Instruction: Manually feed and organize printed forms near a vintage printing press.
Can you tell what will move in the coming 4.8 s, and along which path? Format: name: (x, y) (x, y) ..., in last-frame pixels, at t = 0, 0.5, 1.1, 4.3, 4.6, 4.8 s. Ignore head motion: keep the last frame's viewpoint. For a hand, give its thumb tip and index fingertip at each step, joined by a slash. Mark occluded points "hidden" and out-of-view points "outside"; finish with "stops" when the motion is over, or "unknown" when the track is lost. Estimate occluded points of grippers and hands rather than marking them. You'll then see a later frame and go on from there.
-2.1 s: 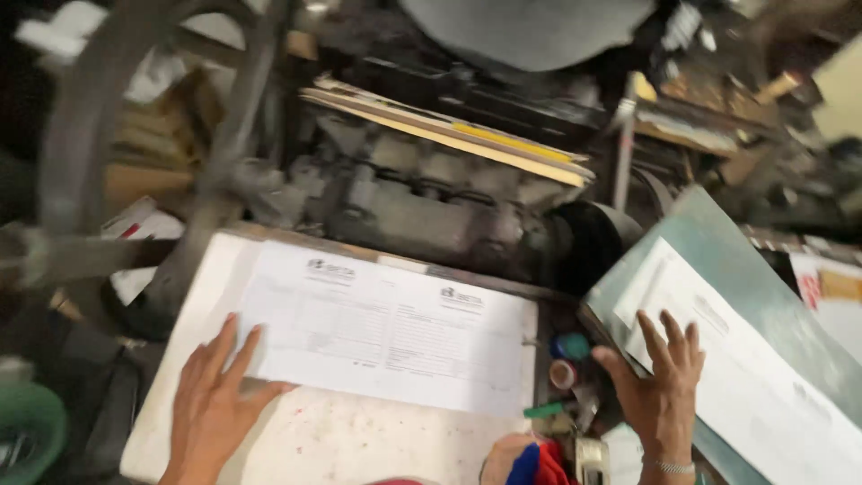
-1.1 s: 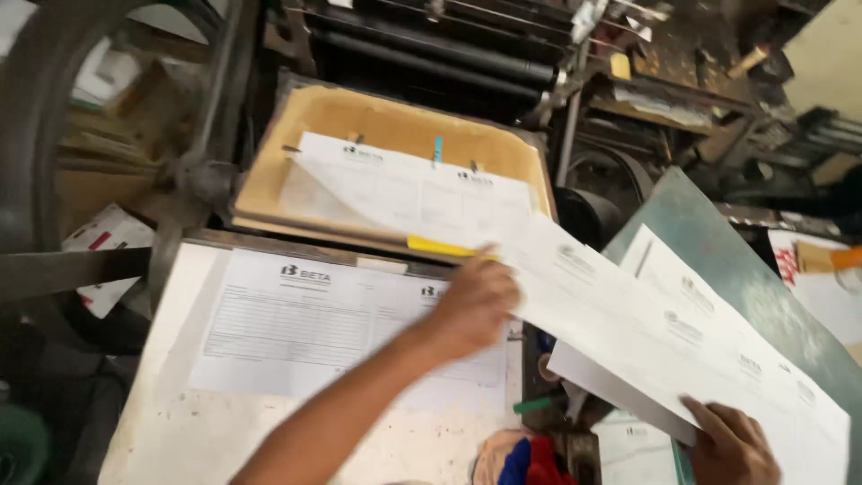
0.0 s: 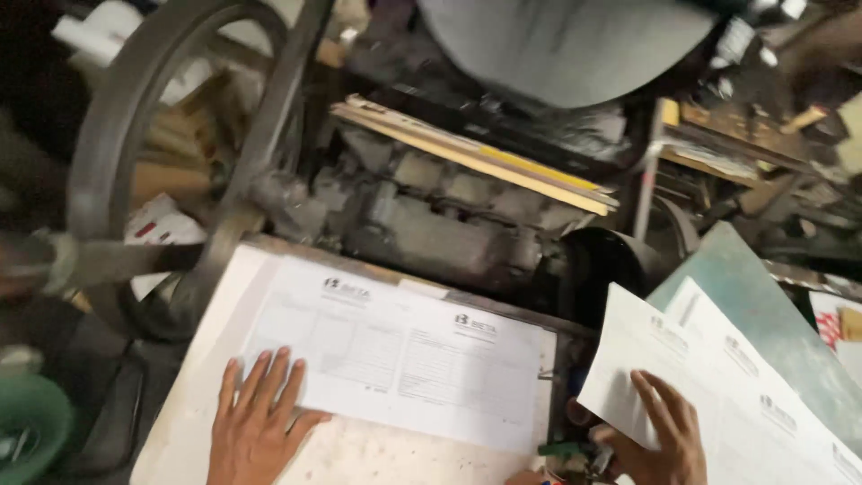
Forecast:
white BETA printed form: (700, 404) (751, 456) (538, 270) (381, 347) stops
white BETA printed form: hidden hidden hidden (688, 359) (681, 390) (618, 350)
left hand: (326, 420)/(303, 362) (594, 404)/(615, 399) (352, 252)/(367, 230) unknown
right hand: (609, 418)/(637, 376) (645, 461)/(635, 420) (629, 356)/(615, 343) (605, 380)/(623, 353) (596, 434)/(594, 400) (674, 468)/(664, 443)

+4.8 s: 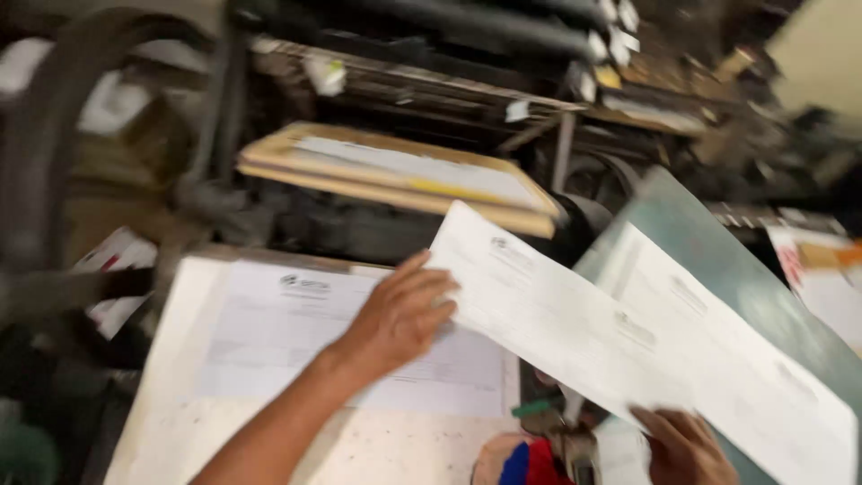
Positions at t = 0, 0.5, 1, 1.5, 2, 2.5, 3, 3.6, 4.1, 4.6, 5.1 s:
white BETA printed form: (411, 168) (369, 274) (362, 356) (362, 356) (362, 356) (362, 356) (362, 356) (362, 356) (362, 356) (362, 356) hidden
white BETA printed form: (566, 317) (442, 231) (538, 254) (657, 360) (618, 331) (395, 230) (390, 204) (390, 204) (390, 204) (358, 303) (372, 338)
white BETA printed form: hidden hidden hidden hidden hidden (698, 336) (698, 336) (717, 382) (554, 314) (430, 220) (430, 209)
metal press lever with orange handle: outside outside outside (111, 112) outside stops
left hand: (431, 314)/(448, 303) (275, 297)/(295, 277) (63, 423)/(7, 389) (254, 128)/(231, 67) (505, 292)/(515, 283) (260, 388)/(240, 309) (290, 416)/(241, 346) (381, 353)/(363, 304) (387, 279)/(387, 269) (251, 331)/(273, 306) (287, 412)/(255, 350)
right hand: (645, 428)/(633, 405) (562, 285)/(553, 276) (659, 343)/(644, 339) outside/(718, 466) (704, 442)/(688, 419) (523, 251)/(518, 247) (502, 286)/(503, 242) (639, 364)/(646, 357) (634, 400)/(621, 382) (527, 257)/(520, 252) (502, 271)/(499, 239)

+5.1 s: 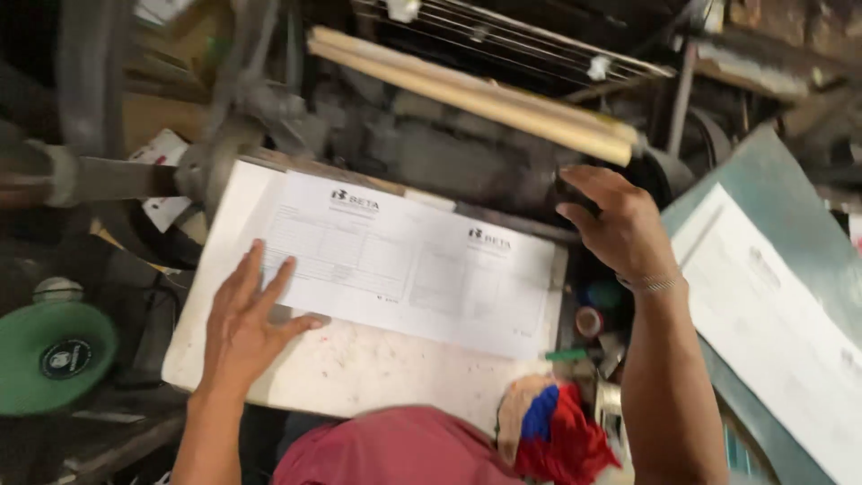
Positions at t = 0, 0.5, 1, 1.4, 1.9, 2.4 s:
white BETA printed form: (493, 130) (496, 115) (500, 99) (454, 163) (419, 268) (408, 254)
white BETA printed form: (781, 317) (783, 331) (697, 320) (560, 160) (488, 114) hidden
white BETA printed form: hidden hidden (802, 331) (802, 331) (802, 331) (759, 313)
left hand: (317, 324)/(290, 259) (353, 281)/(319, 220) (556, 263)/(562, 273) (345, 172)/(362, 145) (318, 322)/(299, 255) (323, 311)/(271, 247)
right hand: (563, 214)/(567, 177) (693, 332)/(716, 317) (652, 342)/(645, 330) (644, 241)/(633, 233) (553, 188)/(559, 149) (683, 345)/(719, 319)

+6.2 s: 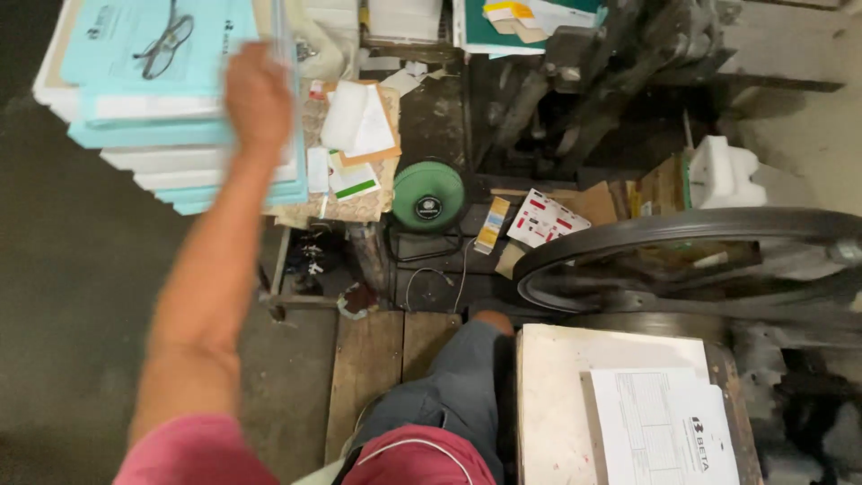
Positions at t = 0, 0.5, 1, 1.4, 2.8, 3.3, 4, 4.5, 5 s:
white BETA printed form: (667, 438) (667, 438) (667, 438) (667, 438) (667, 438) (667, 438) outside outside (858, 401)
eyeglasses: (164, 44) (279, 220) (421, 440) outside hidden hidden hidden hidden hidden

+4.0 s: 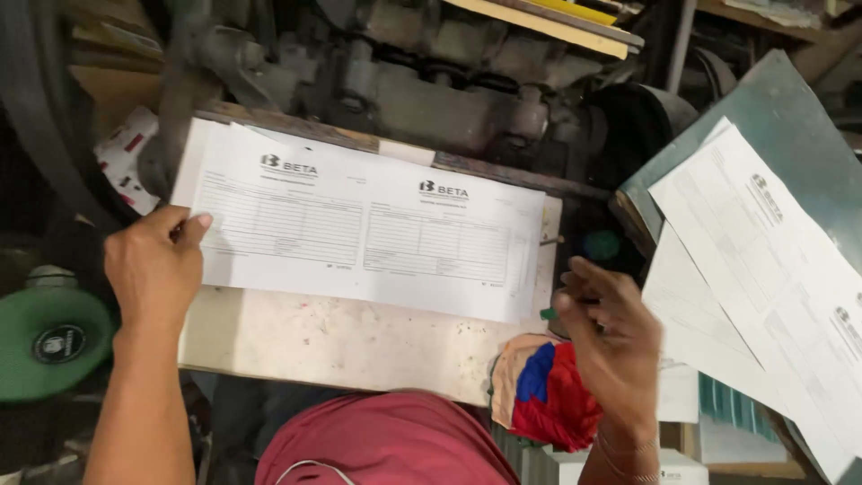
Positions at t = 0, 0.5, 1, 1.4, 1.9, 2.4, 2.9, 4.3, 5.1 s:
white BETA printed form: (366, 222) (321, 195) (111, 46) (63, 12) (60, 10) outside outside (27, 75) (51, 69)
left hand: (207, 225)/(186, 218) (96, 194)/(94, 183) outside outside outside outside outside outside outside
right hand: (564, 297)/(578, 265) (505, 242)/(527, 208) (489, 71)/(461, 64) (470, 27)/(436, 26) (474, 35)/(442, 28) (505, 35)/(474, 28) (529, 29)/(496, 19) (462, 92)/(430, 85) (464, 97)/(436, 95)

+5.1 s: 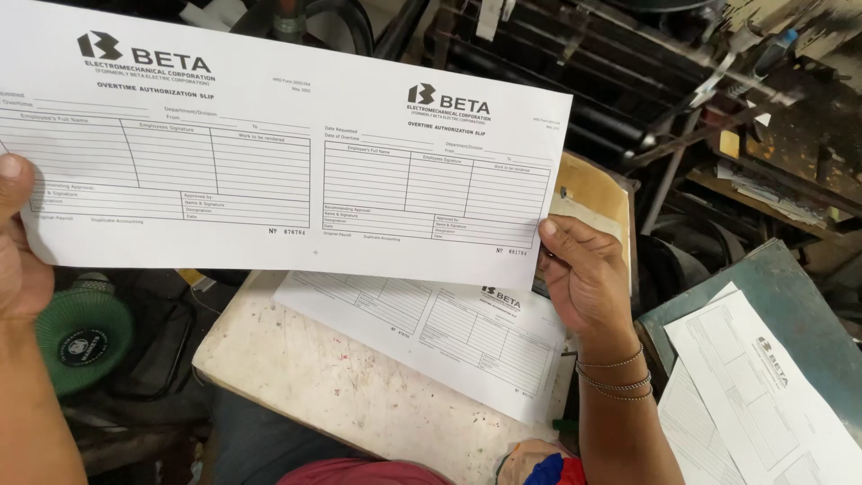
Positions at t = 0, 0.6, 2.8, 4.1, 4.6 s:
white BETA printed form: (317, 159) (351, 170) (438, 292) stops
left hand: (29, 162)/(56, 132) (81, 165)/(85, 154) outside/(406, 465) outside unknown
right hand: (552, 224)/(532, 220) (565, 238)/(542, 233) (685, 484)/(677, 457) (463, 319)/(459, 297) (619, 463)/(686, 406)

